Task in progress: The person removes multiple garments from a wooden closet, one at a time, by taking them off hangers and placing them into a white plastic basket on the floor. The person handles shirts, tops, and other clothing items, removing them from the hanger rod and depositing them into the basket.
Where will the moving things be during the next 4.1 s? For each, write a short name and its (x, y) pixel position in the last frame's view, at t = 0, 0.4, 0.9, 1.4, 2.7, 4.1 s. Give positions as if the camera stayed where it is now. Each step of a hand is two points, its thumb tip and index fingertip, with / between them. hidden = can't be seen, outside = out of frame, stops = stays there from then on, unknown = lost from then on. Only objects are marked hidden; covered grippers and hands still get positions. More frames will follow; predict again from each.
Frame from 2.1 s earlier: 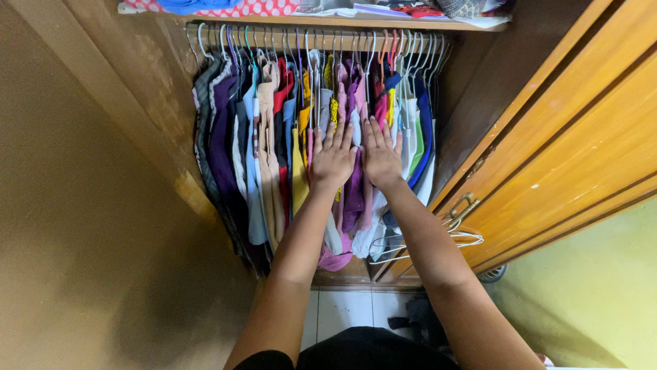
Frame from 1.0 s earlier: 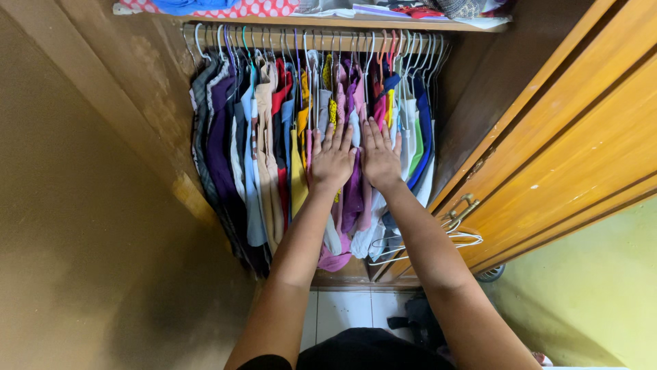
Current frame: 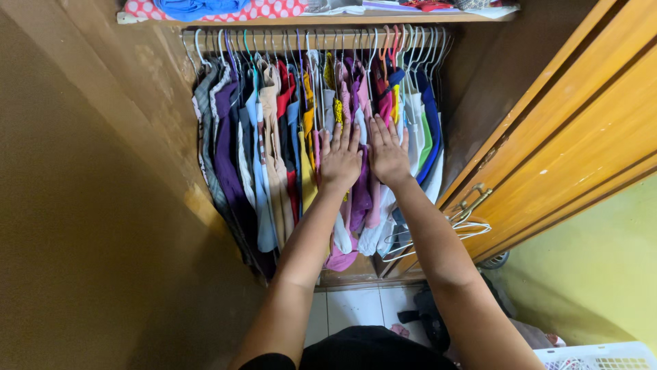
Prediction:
yellow shirt with navy collar: (395, 98) (395, 98) (395, 98) (395, 98) (386, 123) (371, 283)
pink plastic hanger: (395, 47) (395, 47) (395, 47) (395, 47) (396, 70) (398, 236)
left hand: (361, 152)/(356, 126) (362, 157)/(363, 127) (406, 145)/(407, 116) (381, 139)/(381, 111) (368, 142)/(370, 112) (353, 245)/(349, 244)
right hand: (369, 149)/(374, 121) (381, 149)/(383, 125) (414, 141)/(426, 114) (397, 138)/(403, 111) (394, 121)/(407, 108) (446, 251)/(447, 239)

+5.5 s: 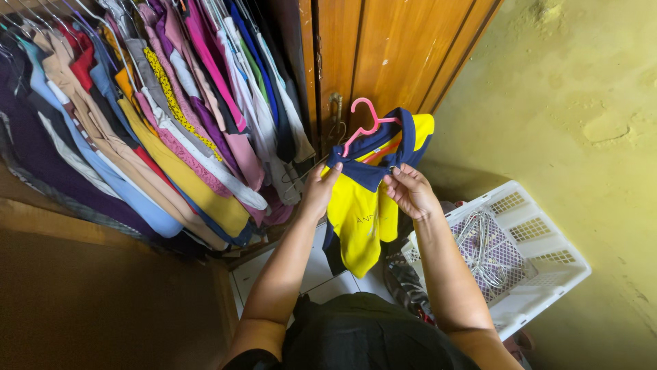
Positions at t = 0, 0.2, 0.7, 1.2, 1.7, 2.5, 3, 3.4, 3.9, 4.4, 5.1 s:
yellow shirt with navy collar: (368, 195) (365, 191) (354, 176) (354, 175) (352, 175) (370, 200) (364, 200) (324, 208) (312, 210) (297, 221) (429, 181)
pink plastic hanger: (374, 129) (374, 130) (359, 119) (369, 121) (349, 112) (368, 150) (364, 136) (364, 165) (359, 140) (328, 144) (345, 135)
left hand: (341, 164)/(344, 161) (338, 165)/(341, 158) (325, 159)/(329, 153) (334, 162)/(340, 155) (313, 152)/(317, 150) (336, 173)/(325, 159) (326, 168)/(321, 153) (336, 184)/(329, 175) (301, 185)/(289, 189) (306, 201)/(300, 195) (417, 157)/(417, 147)
right hand: (398, 171)/(397, 172) (396, 174)/(396, 173) (395, 165)/(397, 163) (374, 172)/(375, 166) (392, 172)/(394, 170) (418, 159)/(415, 150) (418, 167)/(429, 138) (389, 167)/(388, 157) (384, 138)/(381, 130) (350, 136)/(344, 130) (481, 160)/(474, 156)

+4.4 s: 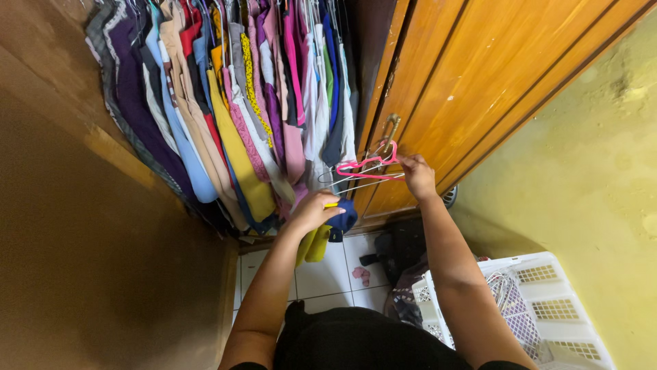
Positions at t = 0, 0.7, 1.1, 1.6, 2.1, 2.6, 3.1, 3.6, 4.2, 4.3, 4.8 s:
yellow shirt with navy collar: (326, 228) (474, 227) outside (515, 309) stops
pink plastic hanger: (376, 164) (399, 159) stops
bright pink top with dark trim: (294, 64) (294, 64) (294, 64) (294, 64) (294, 64) (294, 64) (303, 33) (311, 48) (335, 126) (343, 136) (380, 173)
orange plastic hanger: outside outside outside outside outside outside outside outside (328, 68) (341, 80) (393, 125)
left hand: (343, 212)/(338, 204) (469, 201)/(471, 191) outside (544, 299)/(569, 278) (389, 203)/(394, 176) (286, 119)/(281, 89) (297, 102)/(296, 76) (292, 94)/(289, 83) (256, 64)/(237, 34) (261, 64)/(236, 29) (314, 127)/(315, 117)
right hand: (400, 163)/(395, 155) (533, 222)/(526, 217) outside (581, 316)/(605, 306) (407, 207)/(406, 189) (292, 74)/(290, 49) (291, 16)/outside (312, 22)/outside (349, 113)/(350, 88) (369, 123)/(373, 98) (454, 146)/(455, 138)

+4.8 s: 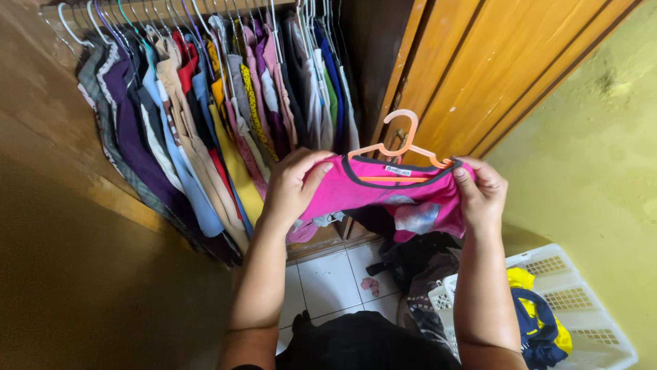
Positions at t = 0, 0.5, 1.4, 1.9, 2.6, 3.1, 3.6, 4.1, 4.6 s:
bright pink top with dark trim: (385, 197) (387, 217) (367, 211) (340, 218) (336, 238) (345, 234) (335, 233) (314, 250) (346, 256)
orange plastic hanger: (398, 154) (389, 184) (370, 172) (382, 168) (381, 191) (393, 197) (399, 200) (387, 185) (381, 188)
left hand: (329, 164)/(329, 154) (345, 193)/(341, 185) (326, 183)/(322, 180) (335, 182)/(332, 176) (348, 201)/(343, 197) (358, 199)/(354, 195) (339, 196)/(334, 191) (335, 226)/(331, 221) (362, 232)/(360, 227)
right hand: (455, 170)/(455, 162) (446, 190)/(441, 183) (425, 183)/(417, 177) (360, 220)/(354, 208) (394, 191)/(393, 184) (407, 200)/(405, 194) (420, 200)/(418, 195) (413, 183)/(414, 179) (410, 189)/(407, 177)

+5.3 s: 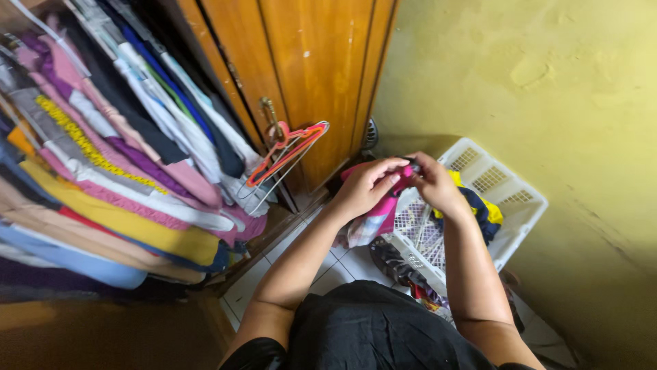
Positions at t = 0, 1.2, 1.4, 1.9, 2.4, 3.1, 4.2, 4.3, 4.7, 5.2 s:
bright pink top with dark trim: (375, 200) (420, 236) stops
dark gray printed T-shirt: (128, 108) (128, 108) (128, 108) (128, 108) (127, 103) (111, 76) (257, 172) (289, 186) (339, 197) (354, 181)
white hanger: hidden hidden hidden hidden outside outside (221, 92) (241, 117) (295, 153) (295, 159)
left hand: (397, 179)/(404, 164) (429, 206)/(435, 176) (378, 194)/(374, 162) (217, 196)/(188, 169) (161, 183)/(135, 154) (156, 173)/(133, 144) (82, 206)/(11, 212) (135, 183)/(104, 165) (275, 179)/(270, 174) (306, 159)/(298, 156)
right hand: (404, 174)/(399, 161) (448, 203)/(444, 177) (400, 185)/(384, 165) (224, 179)/(198, 170) (107, 99)/(89, 75) (136, 72)/(89, 49) (341, 132)/(331, 111) (353, 134)/(342, 115) (380, 145)/(376, 137) (404, 126)/(402, 124)

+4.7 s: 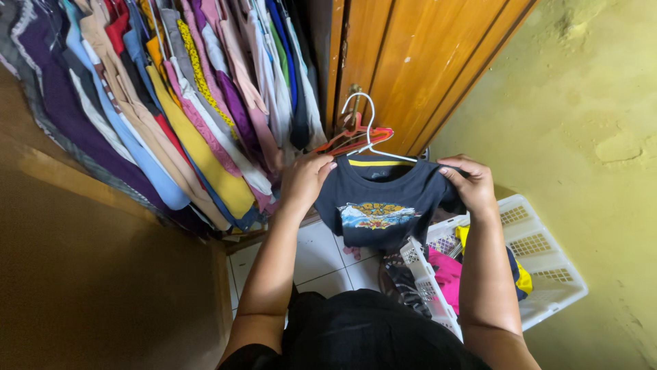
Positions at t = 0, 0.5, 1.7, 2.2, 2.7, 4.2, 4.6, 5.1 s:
dark gray printed T-shirt: (382, 203) (400, 195) (390, 187) (402, 189) (379, 203) (310, 176) (312, 198) (302, 184)
left hand: (335, 165)/(331, 159) (369, 157)/(362, 153) (367, 152)/(362, 147) (359, 151)/(355, 147) (363, 157)/(360, 148) (304, 169)/(304, 165) (299, 152)/(299, 149) (279, 157)/(279, 155)
right hand: (439, 171)/(439, 162) (467, 163)/(467, 160) (445, 155)/(454, 149) (467, 153)/(455, 153) (418, 178)/(422, 173) (373, 146)/(367, 136) (380, 145)/(374, 134) (377, 147)/(367, 136)

